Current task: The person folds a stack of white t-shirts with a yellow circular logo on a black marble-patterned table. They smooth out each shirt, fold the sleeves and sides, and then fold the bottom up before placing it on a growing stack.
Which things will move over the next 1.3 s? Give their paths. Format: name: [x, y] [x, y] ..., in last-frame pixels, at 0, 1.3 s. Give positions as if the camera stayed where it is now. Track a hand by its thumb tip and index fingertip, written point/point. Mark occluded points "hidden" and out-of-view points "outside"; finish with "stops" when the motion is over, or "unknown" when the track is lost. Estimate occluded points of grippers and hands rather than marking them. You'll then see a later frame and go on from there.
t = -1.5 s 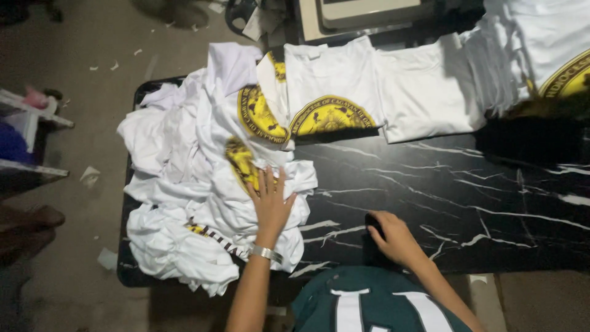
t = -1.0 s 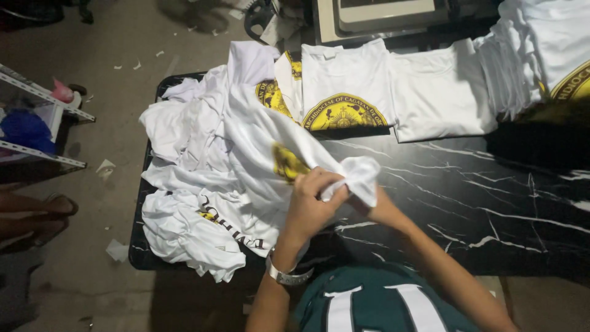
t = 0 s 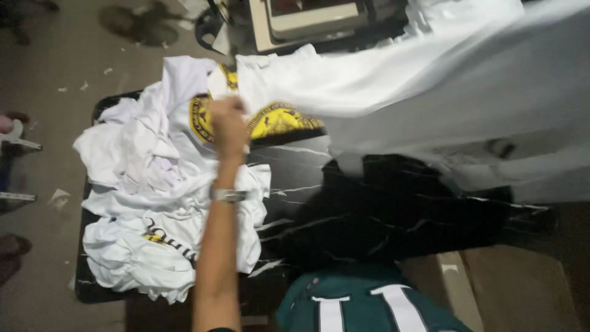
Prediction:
white t-shirt with yellow circular logo: [433, 106] [360, 196]
left hand: [235, 110]/[241, 111] [251, 202]/[245, 193]
right hand: [474, 215]/[459, 213] [462, 183]/[496, 173]

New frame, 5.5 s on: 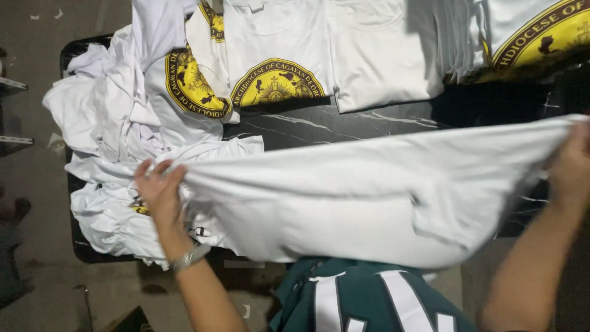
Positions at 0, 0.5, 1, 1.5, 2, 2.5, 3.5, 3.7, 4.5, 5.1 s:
white t-shirt with yellow circular logo: [373, 198] [348, 185] [352, 190] [354, 188] [358, 187] [357, 189] [371, 187] [370, 185] stops
left hand: [182, 170]/[149, 160] [206, 139]/[182, 130] [227, 184]/[225, 178] [213, 186]/[211, 179] [227, 178]/[228, 168] [271, 156]/[254, 132] [271, 162]/[261, 140] [341, 174]/[344, 167] [414, 187]/[422, 183] [426, 172]/[428, 166]
right hand: [556, 131]/[574, 115] [498, 107]/[502, 93] [434, 195]/[453, 192] [464, 200]/[478, 194] [443, 170]/[461, 159] [398, 139]/[405, 115] [473, 156]/[490, 136] [488, 176]/[504, 162] [466, 214]/[459, 203] [478, 191]/[478, 188]

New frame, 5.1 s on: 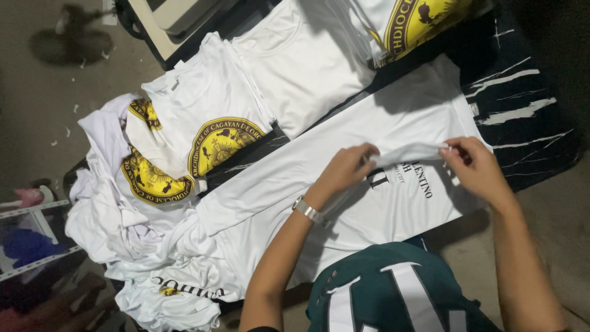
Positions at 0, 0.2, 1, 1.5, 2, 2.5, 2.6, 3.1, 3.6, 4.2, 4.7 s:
white t-shirt with yellow circular logo: [343, 180] [343, 180] [361, 186] [362, 187] [362, 189] [343, 181] [348, 186] [354, 180] [357, 183] [353, 188] [356, 193]
left hand: [373, 161]/[375, 154] [365, 137]/[362, 119] [397, 151]/[386, 121] [384, 143]/[380, 116] [384, 143]/[379, 116] [262, 198]/[244, 184] [230, 219]/[213, 214] [260, 288]/[241, 292] [267, 293]/[258, 295] [243, 304]/[250, 298] [226, 305]/[235, 297]
right hand: [442, 155]/[444, 148] [443, 134]/[457, 115] [457, 100]/[468, 98] [477, 86]/[482, 77] [466, 93]/[479, 75] [435, 137]/[444, 107] [474, 137]/[497, 109] [477, 213]/[478, 206] [471, 238]/[478, 229] [507, 240]/[524, 214] [517, 209]/[525, 204]

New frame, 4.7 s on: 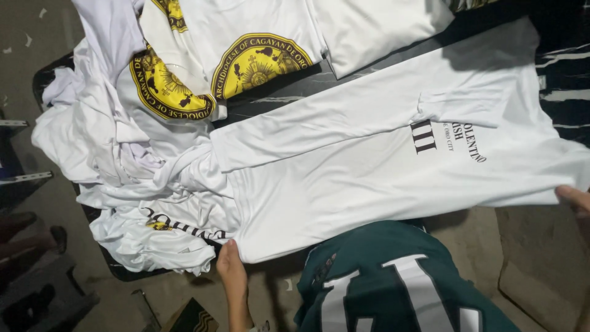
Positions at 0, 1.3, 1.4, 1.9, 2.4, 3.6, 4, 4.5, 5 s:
white t-shirt with yellow circular logo: [387, 148] [387, 150] [385, 136] [387, 127] [386, 127] [385, 128] [380, 131] [372, 134] [373, 134]
left hand: [230, 241]/[238, 236] [228, 237]/[210, 217] [226, 209]/[213, 197] [232, 175]/[209, 162] [237, 180]/[207, 164] [245, 205]/[236, 204] [271, 202]/[259, 197] [445, 150]/[446, 135] [455, 130]/[442, 121]
right hand: [549, 188]/[553, 186] [556, 137]/[578, 111] [542, 122]/[560, 101] [508, 109]/[531, 84] [505, 118]/[536, 83] [524, 128]/[548, 114] [538, 115]/[549, 103] [493, 104]/[502, 83] [499, 107]/[504, 104]

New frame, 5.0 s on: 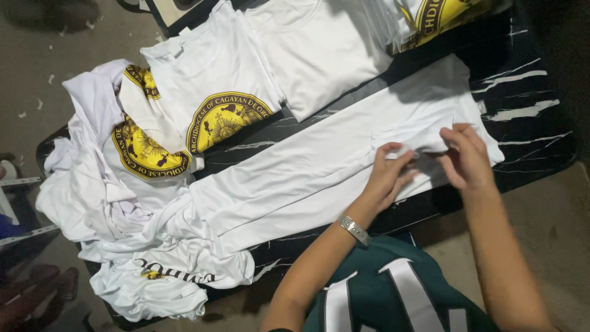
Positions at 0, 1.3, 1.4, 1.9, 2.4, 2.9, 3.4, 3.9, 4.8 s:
white t-shirt with yellow circular logo: [343, 164] [343, 161] [343, 161] [345, 160] [353, 160] [337, 165] [325, 167] [314, 170] [317, 167]
left hand: [410, 155]/[401, 148] [398, 173]/[405, 151] [397, 174]/[405, 152] [353, 160]/[346, 134] [263, 198]/[250, 182] [219, 246]/[211, 242] [221, 247]/[219, 246] [222, 231]/[218, 223] [205, 207]/[204, 202]
right hand: [444, 132]/[449, 129] [456, 135]/[455, 118] [459, 130]/[458, 119] [430, 125]/[443, 102] [380, 143]/[394, 114] [364, 150]/[377, 122] [266, 215]/[258, 209] [260, 222]/[255, 216] [267, 196]/[259, 179]

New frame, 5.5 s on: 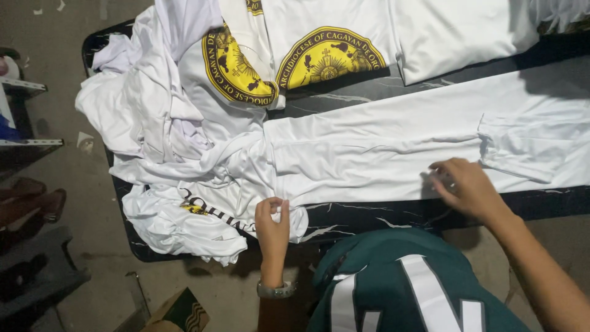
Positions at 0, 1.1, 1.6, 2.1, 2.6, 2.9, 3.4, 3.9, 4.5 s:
white t-shirt with yellow circular logo: [429, 143] [430, 144] [428, 144] [428, 145] [418, 143] [410, 143] [405, 147] [419, 146] [467, 133]
left hand: [290, 203]/[281, 202] [286, 160]/[282, 145] [282, 162]/[279, 156] [278, 173]/[266, 167] [278, 163]/[257, 161] [276, 186]/[261, 191] [277, 196]/[269, 194] [321, 194]/[314, 179] [446, 207]/[435, 179]
right hand: [435, 182]/[433, 168] [417, 155]/[411, 137] [418, 157]/[415, 150] [390, 164]/[391, 154] [293, 123]/[280, 113] [270, 126]/[266, 115] [265, 131]/[256, 123] [323, 117]/[317, 112] [446, 97]/[435, 90]

